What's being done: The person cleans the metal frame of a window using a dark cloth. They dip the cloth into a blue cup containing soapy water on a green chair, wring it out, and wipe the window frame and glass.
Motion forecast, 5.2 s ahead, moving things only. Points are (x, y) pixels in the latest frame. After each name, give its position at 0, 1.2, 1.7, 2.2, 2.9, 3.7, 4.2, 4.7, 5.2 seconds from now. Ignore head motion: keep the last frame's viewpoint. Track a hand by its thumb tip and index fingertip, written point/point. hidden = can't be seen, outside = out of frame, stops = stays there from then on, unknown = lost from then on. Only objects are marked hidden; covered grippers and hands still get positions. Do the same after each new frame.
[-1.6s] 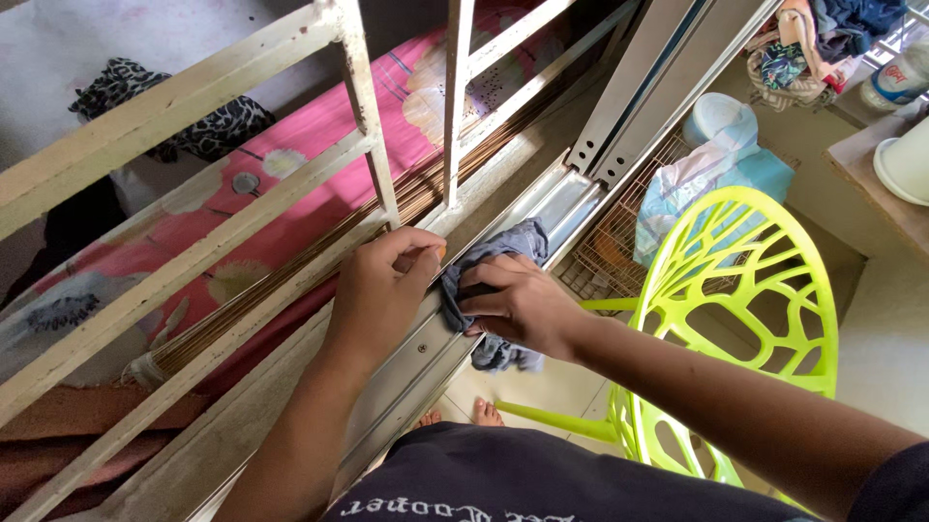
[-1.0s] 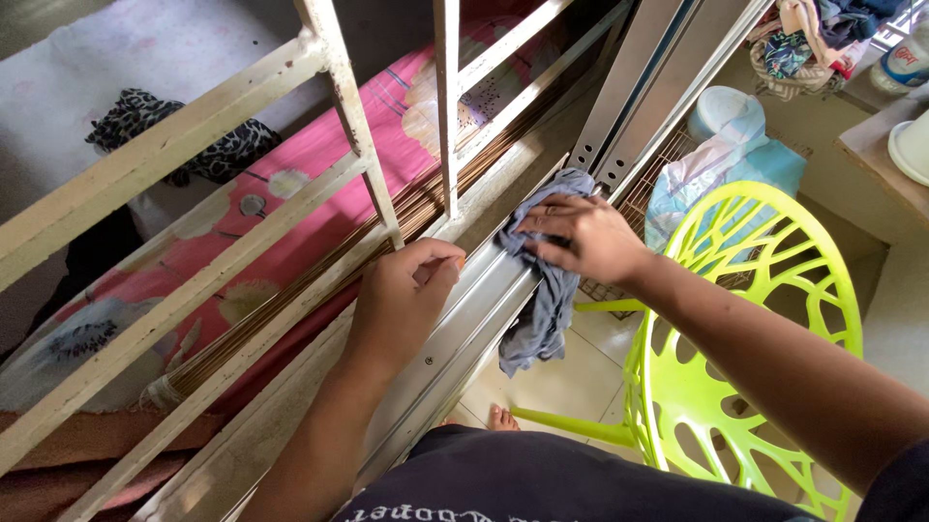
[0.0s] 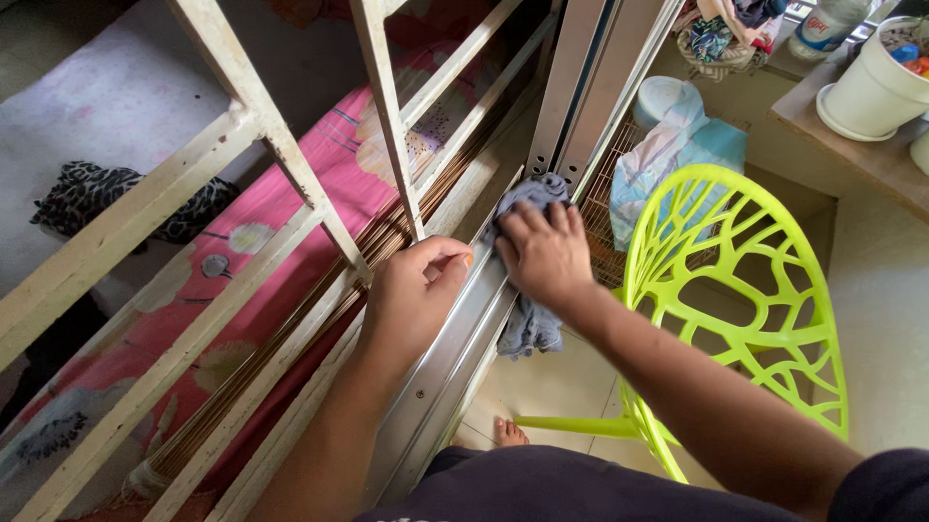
dark grey cloth: (531, 254) (531, 252) (486, 310) (439, 416) (582, 382) (768, 490) (818, 513) (848, 520) outside
left hand: (463, 260)/(466, 251) (462, 267)/(468, 260) (464, 272)/(470, 261) (472, 264)/(477, 254) (570, 321)/(575, 315) (740, 470)/(736, 445) (831, 500)/(828, 481) (855, 491)/(853, 478) outside/(914, 519)
right hand: (495, 237)/(502, 211) (513, 230)/(523, 220) (462, 359)/(463, 345) (436, 419)/(426, 421) (630, 375)/(600, 364) (783, 499)/(793, 466) (830, 503)/(863, 496) outside outside

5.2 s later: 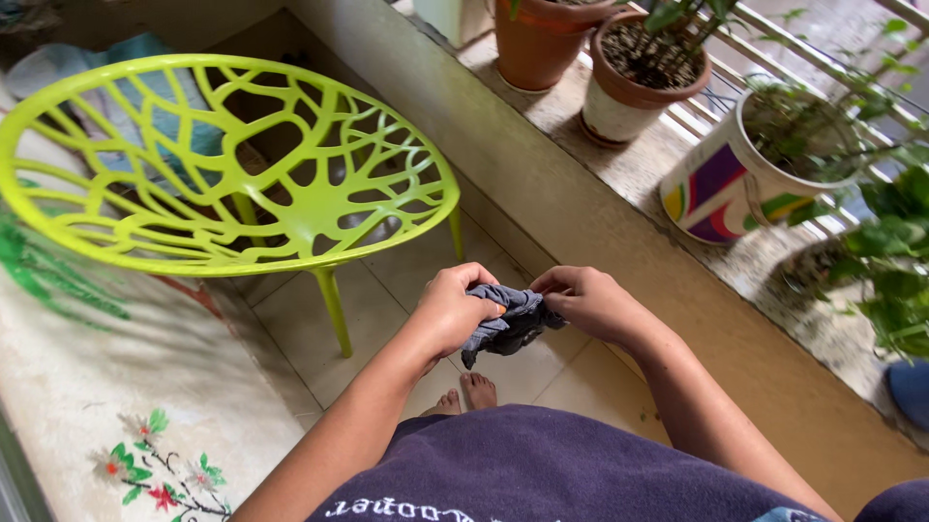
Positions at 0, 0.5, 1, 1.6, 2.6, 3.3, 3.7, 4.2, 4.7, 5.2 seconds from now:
dark grey cloth: (511, 319) (553, 301) (645, 254) (690, 258) (701, 244) (668, 249) (564, 255) (432, 264) (382, 305) (412, 316)
blue plastic cup: (913, 391) (913, 391) (913, 391) (913, 391) outside (790, 234) (669, 202) (476, 193) (367, 158) (370, 158)
lime green plastic chair: (239, 171) (239, 171) (239, 171) (239, 171) (239, 171) (239, 171) (239, 171) (239, 171) (239, 171) (269, 147)
left hand: (499, 310)/(496, 297) (576, 268)/(575, 252) (652, 244)/(650, 231) (696, 241)/(692, 231) (707, 234)/(702, 224) (674, 237)/(672, 227) (569, 232)/(564, 223) (438, 240)/(434, 234) (379, 266)/(375, 263) (401, 290)/(385, 301)
right hand: (547, 299)/(536, 294) (611, 266)/(597, 274) (748, 264)/(737, 263) (910, 245)/(853, 257) (870, 304)/(858, 305) (720, 308)/(711, 312) (639, 281)/(641, 287) (553, 259)/(548, 270) (483, 211)/(482, 222) (445, 212)/(450, 217)

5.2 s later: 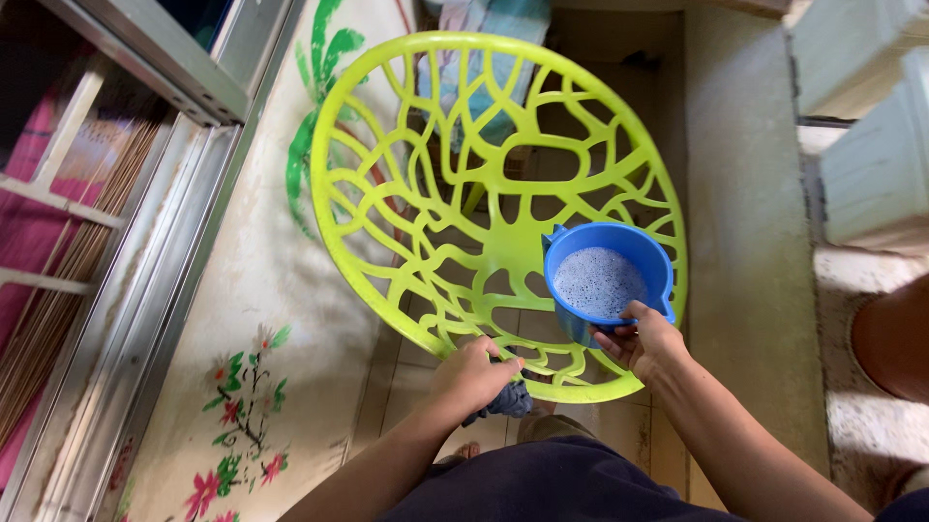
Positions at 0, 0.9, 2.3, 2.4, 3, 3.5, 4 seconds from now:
dark grey cloth: (505, 399) (446, 375) (461, 444) (468, 461) (540, 459) (544, 410) (536, 311)
blue plastic cup: (607, 278) (545, 277) (519, 282) stops
lime green plastic chair: (501, 218) (505, 237) (459, 256) stops
left hand: (515, 367)/(493, 357) (437, 354)/(429, 356) (495, 419)/(501, 400) (506, 435)/(515, 408) (534, 451)/(530, 388) (542, 341)/(543, 299) (565, 255)/(572, 223)
right hand: (624, 312)/(626, 321) (562, 305)/(562, 314) (498, 434)/(483, 397) (502, 439)/(484, 408) (546, 412)/(558, 404) (561, 324)/(542, 294) (575, 300)/(569, 273)

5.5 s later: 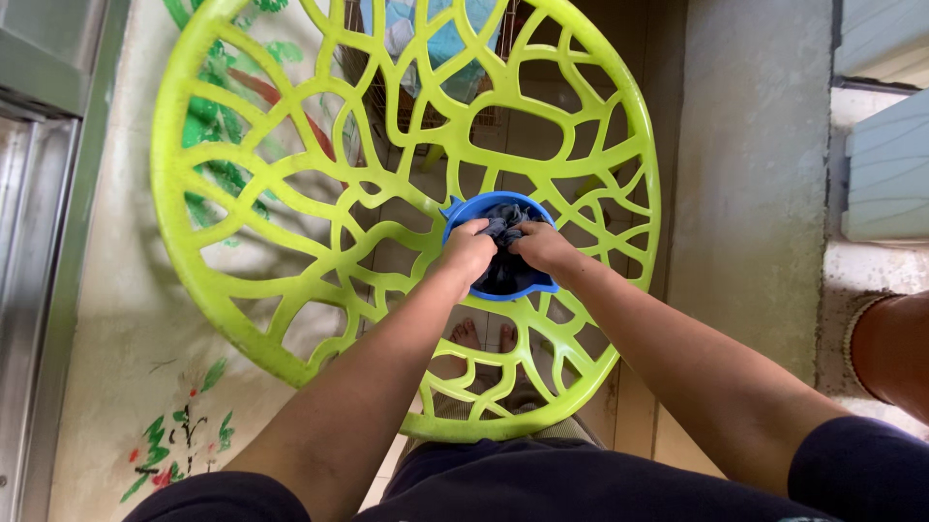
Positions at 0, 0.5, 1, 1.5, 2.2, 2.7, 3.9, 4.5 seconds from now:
dark grey cloth: (504, 249) (511, 259) (515, 281) (514, 263) (493, 279) (485, 299) (472, 287) (481, 285)
left hand: (491, 247)/(488, 220) (501, 268)/(498, 235) (500, 268)/(500, 246) (522, 285)/(519, 257) (495, 296)/(488, 258) (472, 293)/(470, 273) (464, 274)/(479, 268) (449, 267)/(466, 268)
right hand: (512, 249)/(505, 242) (505, 263)/(509, 248) (519, 263)/(522, 262) (506, 264)/(516, 265) (493, 302)/(504, 274) (483, 323)/(484, 318) (468, 276)/(491, 258) (497, 246)/(472, 265)

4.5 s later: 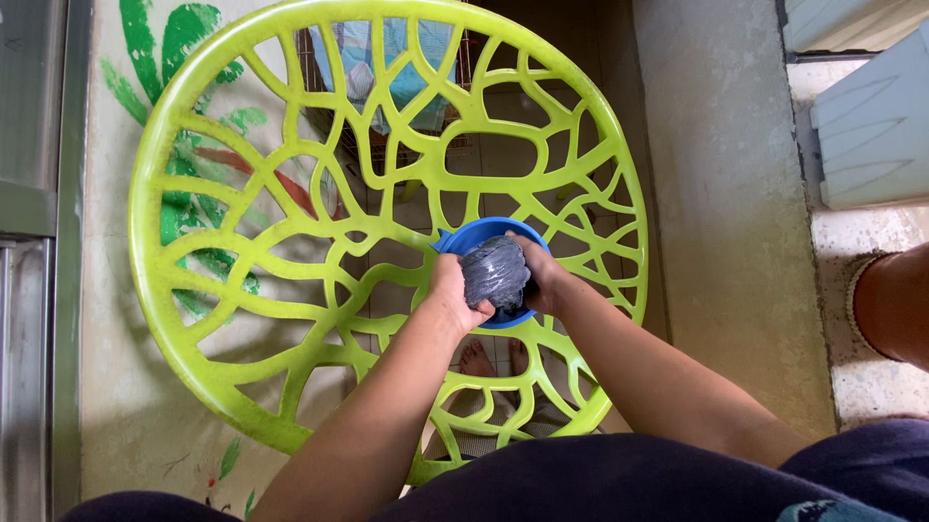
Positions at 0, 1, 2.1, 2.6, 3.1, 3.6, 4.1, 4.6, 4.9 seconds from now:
dark grey cloth: (495, 273) (495, 274) (489, 276) (493, 277) (502, 270) (514, 276) (516, 286) (516, 269) (524, 254)
left hand: (463, 257)/(479, 257) (468, 229)/(494, 243) (461, 253)/(500, 257) (472, 240)/(503, 254) (473, 230)/(480, 236) (508, 241)/(494, 238) (510, 248)/(494, 235) (511, 238)/(494, 232) (535, 252)/(526, 233)
right hand: (508, 233)/(484, 255) (484, 239)/(496, 243) (492, 224)/(484, 233) (508, 237)/(512, 214) (534, 210)/(519, 226) (514, 244)/(485, 246) (529, 245)/(497, 249) (511, 238)/(495, 240) (503, 228)/(486, 235)

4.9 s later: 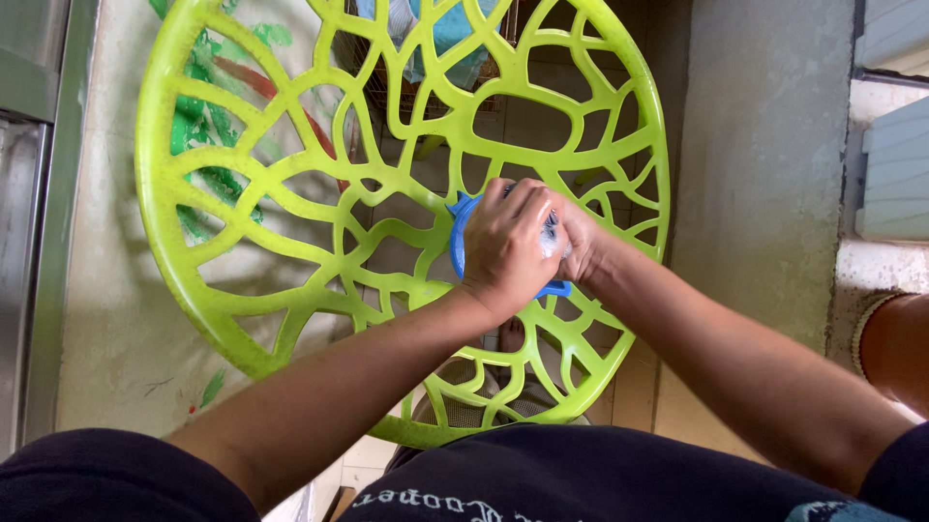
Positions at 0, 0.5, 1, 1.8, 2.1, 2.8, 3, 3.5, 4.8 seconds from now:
dark grey cloth: (544, 229) (565, 217) (573, 228) hidden hidden (490, 217) (487, 242) (474, 324) outside
left hand: (558, 228)/(552, 207) (583, 243)/(602, 233) (576, 280)/(602, 278) (560, 279)/(558, 270) (558, 277)/(562, 267) (522, 274)/(531, 264) (528, 278)/(544, 236) (464, 341)/(394, 309) outside
right hand: (522, 200)/(504, 206) (505, 221)/(492, 236) (472, 230)/(486, 250) (465, 246)/(481, 248) (463, 248)/(481, 248) (461, 233)/(485, 235) (491, 209)/(479, 222) (507, 282)/(475, 240) outside

